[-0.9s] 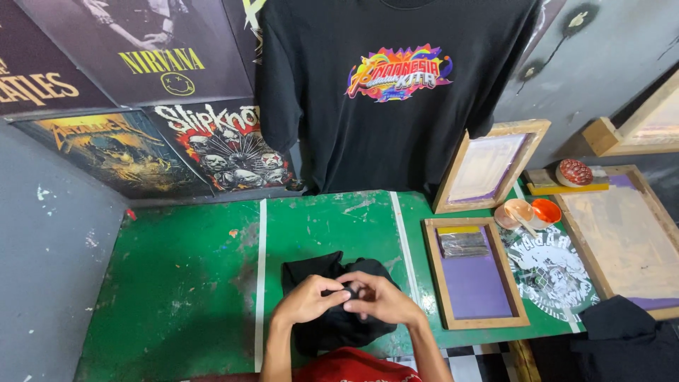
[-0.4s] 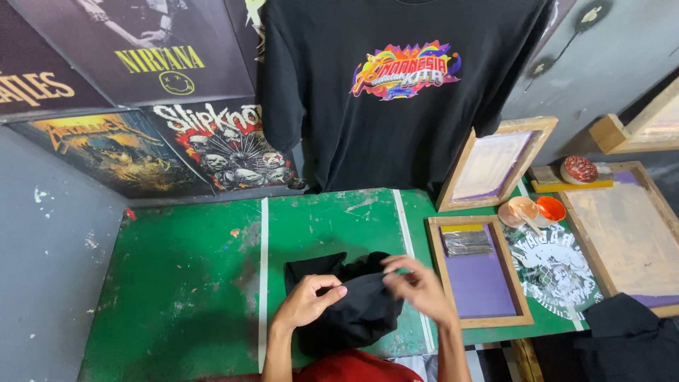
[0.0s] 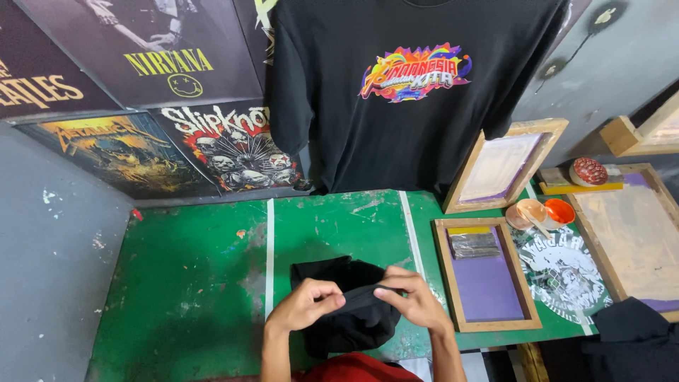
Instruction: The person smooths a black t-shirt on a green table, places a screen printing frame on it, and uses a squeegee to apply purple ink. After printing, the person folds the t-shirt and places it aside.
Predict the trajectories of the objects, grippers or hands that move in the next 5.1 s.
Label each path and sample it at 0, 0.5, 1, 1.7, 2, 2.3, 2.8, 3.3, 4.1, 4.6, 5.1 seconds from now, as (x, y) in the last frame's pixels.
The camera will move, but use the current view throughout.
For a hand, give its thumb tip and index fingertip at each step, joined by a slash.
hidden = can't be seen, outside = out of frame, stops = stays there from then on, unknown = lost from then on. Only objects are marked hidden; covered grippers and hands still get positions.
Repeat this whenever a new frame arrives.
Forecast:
plain black t-shirt: (346, 308) (320, 301) (344, 294) (355, 300) (307, 313) (353, 292) (340, 279) (333, 247) (366, 319) (370, 306) (377, 327)
left hand: (344, 298)/(335, 310) (361, 307)/(340, 313) (342, 307)/(332, 317) (333, 319)/(308, 325) (346, 318)/(324, 325) (315, 316)/(298, 327) (319, 304)/(330, 299) (294, 241)/(288, 234) (312, 339)/(310, 312) (321, 307)/(316, 290) (297, 359)/(298, 354)
right hand: (376, 290)/(377, 297) (364, 317)/(352, 275) (410, 271)/(411, 277) (439, 268)/(434, 264) (353, 325)/(349, 301) (438, 261)/(438, 271) (388, 243)/(390, 248) (372, 233)/(383, 219) (353, 348)/(376, 337) (411, 301)/(406, 287) (443, 319)/(449, 313)

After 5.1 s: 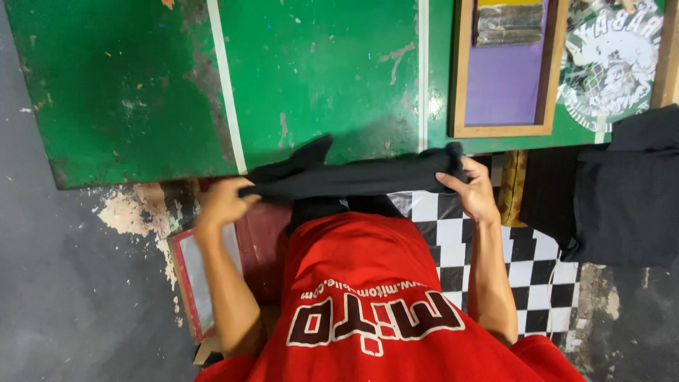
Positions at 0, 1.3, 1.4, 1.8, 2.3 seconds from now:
plain black t-shirt: (350, 175) (324, 100) (321, 93) (314, 105) (326, 108)
left hand: (256, 198)/(258, 191) (275, 138)/(265, 142) (267, 134)/(261, 143) (258, 149)/(254, 153) (250, 156)/(249, 154)
right hand: (433, 175)/(443, 170) (299, 45)/(306, 36) (271, 26)/(274, 11) (265, 26)/(276, 27) outside

